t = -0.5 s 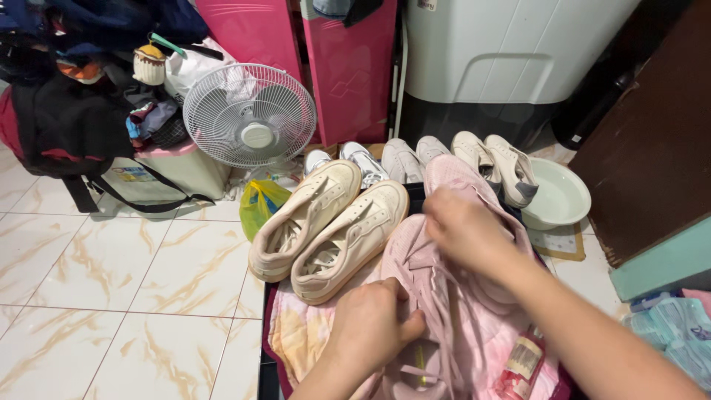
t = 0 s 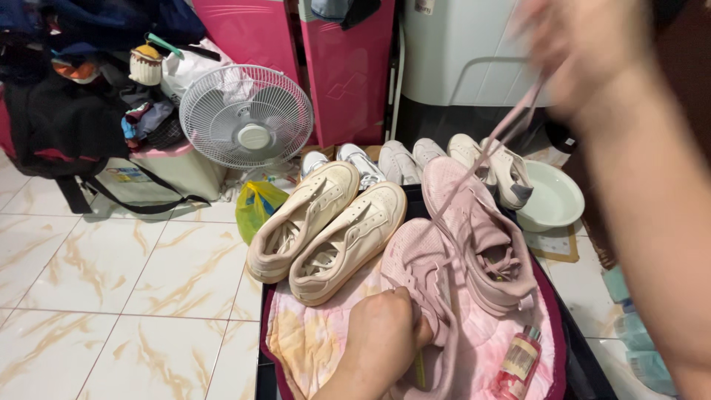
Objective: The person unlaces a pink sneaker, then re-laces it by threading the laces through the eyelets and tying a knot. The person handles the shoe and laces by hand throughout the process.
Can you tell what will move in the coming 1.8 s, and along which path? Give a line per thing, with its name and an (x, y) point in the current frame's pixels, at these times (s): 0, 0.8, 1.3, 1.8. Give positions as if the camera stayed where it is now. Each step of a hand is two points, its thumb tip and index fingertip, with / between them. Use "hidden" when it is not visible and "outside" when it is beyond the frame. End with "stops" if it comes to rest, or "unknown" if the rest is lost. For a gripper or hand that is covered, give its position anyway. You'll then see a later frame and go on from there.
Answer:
pink shoelace: (492, 144) (490, 206) (488, 237) hidden
left hand: (423, 321)/(403, 318) (414, 327)/(413, 320) (421, 325)/(413, 316) (430, 320)/(416, 307)

